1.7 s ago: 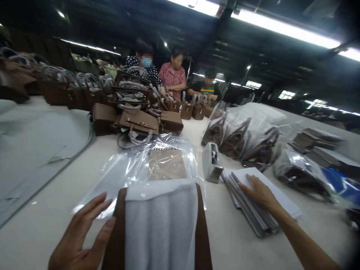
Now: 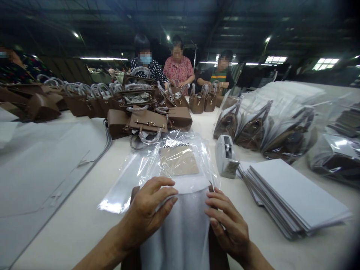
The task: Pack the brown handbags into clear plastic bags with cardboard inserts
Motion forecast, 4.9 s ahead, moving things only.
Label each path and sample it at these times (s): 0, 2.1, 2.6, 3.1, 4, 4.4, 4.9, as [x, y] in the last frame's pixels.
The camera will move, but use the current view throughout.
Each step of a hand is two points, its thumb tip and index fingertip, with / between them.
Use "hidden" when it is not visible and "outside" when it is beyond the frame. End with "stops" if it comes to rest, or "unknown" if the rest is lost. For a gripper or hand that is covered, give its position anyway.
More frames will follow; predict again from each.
brown handbag with white wrap: [173, 229] [157, 207] stops
white and grey cardboard sheet: [298, 191] [300, 185] [301, 185] [307, 185] [200, 226] outside outside
right hand: [214, 220]/[208, 214] [267, 175]/[277, 171] [269, 181]/[279, 182] [283, 183]/[281, 185] [250, 211]/[256, 186] [231, 206]/[228, 185] [280, 224]/[298, 250]

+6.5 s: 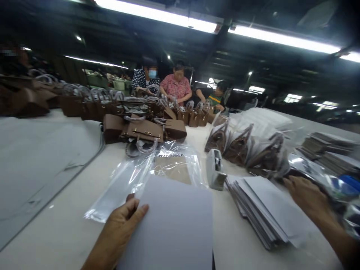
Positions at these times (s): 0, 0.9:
white and grey cardboard sheet: [172, 225] [171, 218]
left hand: [151, 203]/[146, 213] [169, 220]/[173, 197]
right hand: [278, 177]/[277, 176] [208, 201]/[201, 186]

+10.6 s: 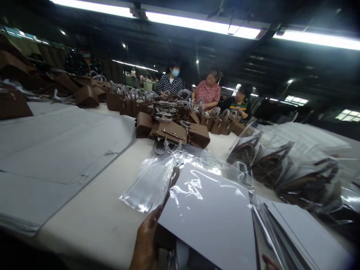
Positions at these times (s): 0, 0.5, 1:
brown handbag with white wrap: [200, 236] [210, 210] [221, 163]
white and grey cardboard sheet: [211, 214] [213, 186] [208, 179]
clear plastic bag with tan insert: [211, 202] [210, 202] [219, 166]
left hand: [165, 213]/[164, 206] [171, 184]/[173, 195] [186, 120]/[183, 125]

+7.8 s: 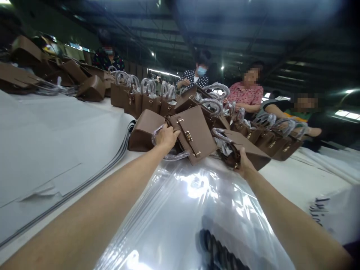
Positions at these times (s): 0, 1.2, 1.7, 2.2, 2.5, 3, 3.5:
stack of clear plastic bags: [191, 221] [191, 221] [191, 221] outside [197, 265] [195, 267] [193, 263]
left hand: [179, 131]/[173, 133] [186, 163]/[194, 156] unknown

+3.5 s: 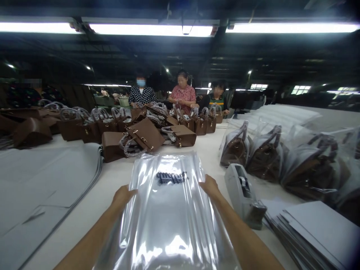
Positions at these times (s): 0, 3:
stack of clear plastic bags: [168, 206] [170, 225]
right hand: [198, 179]/[201, 180] [172, 176]/[179, 171]

